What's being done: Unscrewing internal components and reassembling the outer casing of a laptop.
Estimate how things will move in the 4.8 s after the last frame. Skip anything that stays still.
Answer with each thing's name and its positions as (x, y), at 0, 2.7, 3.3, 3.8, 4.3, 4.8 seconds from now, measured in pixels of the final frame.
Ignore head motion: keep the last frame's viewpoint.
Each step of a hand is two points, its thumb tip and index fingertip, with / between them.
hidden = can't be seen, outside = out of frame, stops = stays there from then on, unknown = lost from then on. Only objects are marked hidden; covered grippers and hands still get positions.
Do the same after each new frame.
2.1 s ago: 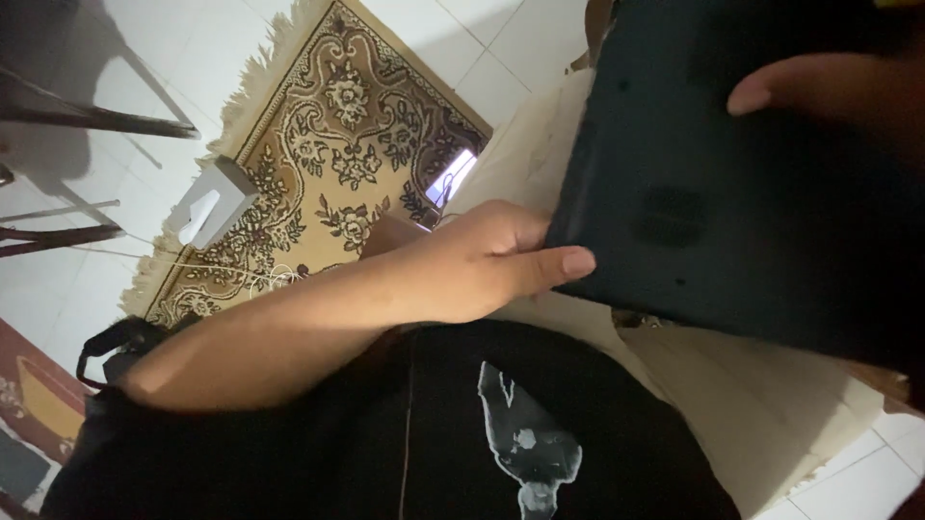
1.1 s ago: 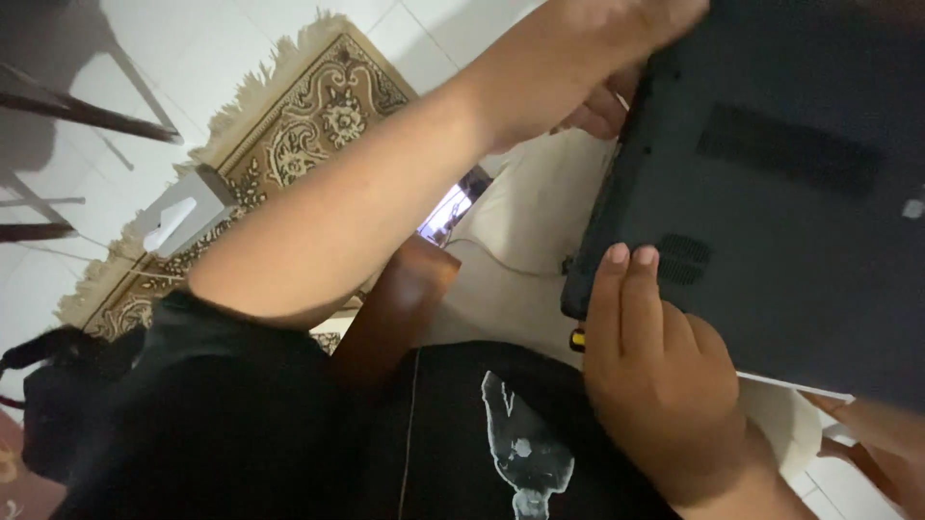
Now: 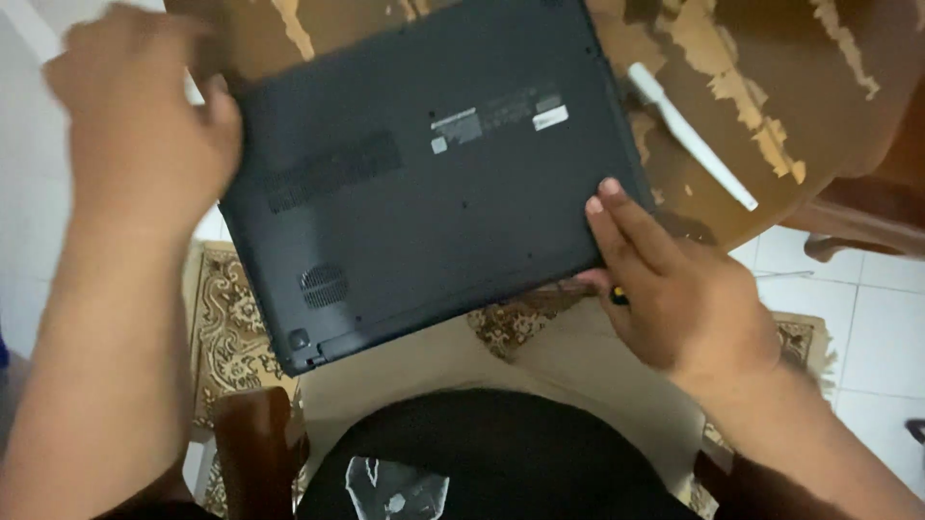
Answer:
plain black laptop: (431, 181) (374, 267) (411, 283) (407, 279) (438, 215) (456, 188)
screwdriver with black and yellow handle: (619, 295) hidden (616, 400) (577, 401) (612, 342) (639, 297)
left hand: (224, 91)/(219, 51) (519, 422)/(502, 389) (516, 401)/(495, 399) (507, 375)/(495, 379) (476, 312)/(490, 328) (499, 329)/(496, 299)

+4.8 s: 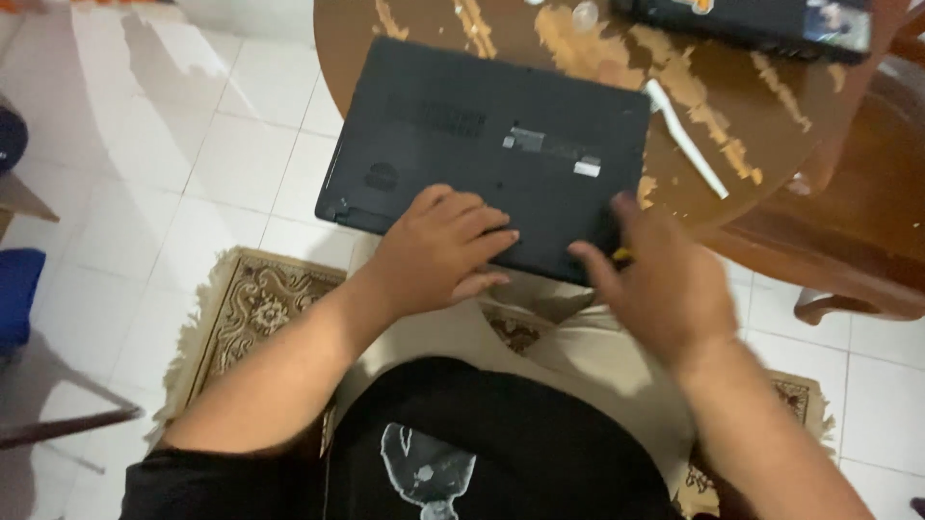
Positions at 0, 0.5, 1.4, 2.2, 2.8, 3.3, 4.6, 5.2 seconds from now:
plain black laptop: (488, 156) (494, 164) (501, 165) (461, 195) (450, 207) (495, 273) (587, 349) (603, 406)
screwdriver with black and yellow handle: (622, 256) (636, 242) (638, 265) (605, 286) (585, 319) hidden hidden outside
left hand: (510, 270)/(510, 239) (525, 244)/(536, 245) (577, 251)/(587, 251) (427, 305)/(440, 279) (405, 255)/(407, 231) (405, 363)/(406, 300) (437, 326)/(456, 274) (363, 357)/(351, 372)
right hand: (579, 250)/(618, 202) (580, 241)/(649, 168) (603, 272)/(626, 182) (587, 272)/(590, 221) (569, 316)/(578, 261) (590, 381)/(585, 321) (807, 285)/(799, 235) (818, 385)/(884, 315)

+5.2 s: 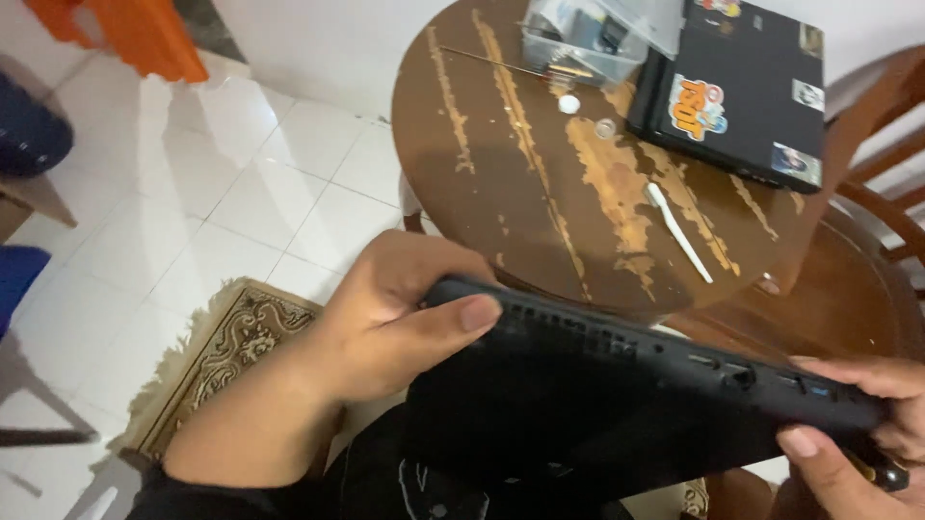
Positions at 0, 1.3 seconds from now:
plain black laptop: (622, 412) (584, 345)
screwdriver with black and yellow handle: (882, 471) (697, 442)
left hand: (497, 299)/(454, 332) (495, 344)/(501, 301)
right hand: (789, 433)/(836, 377) (646, 435)/(650, 437)

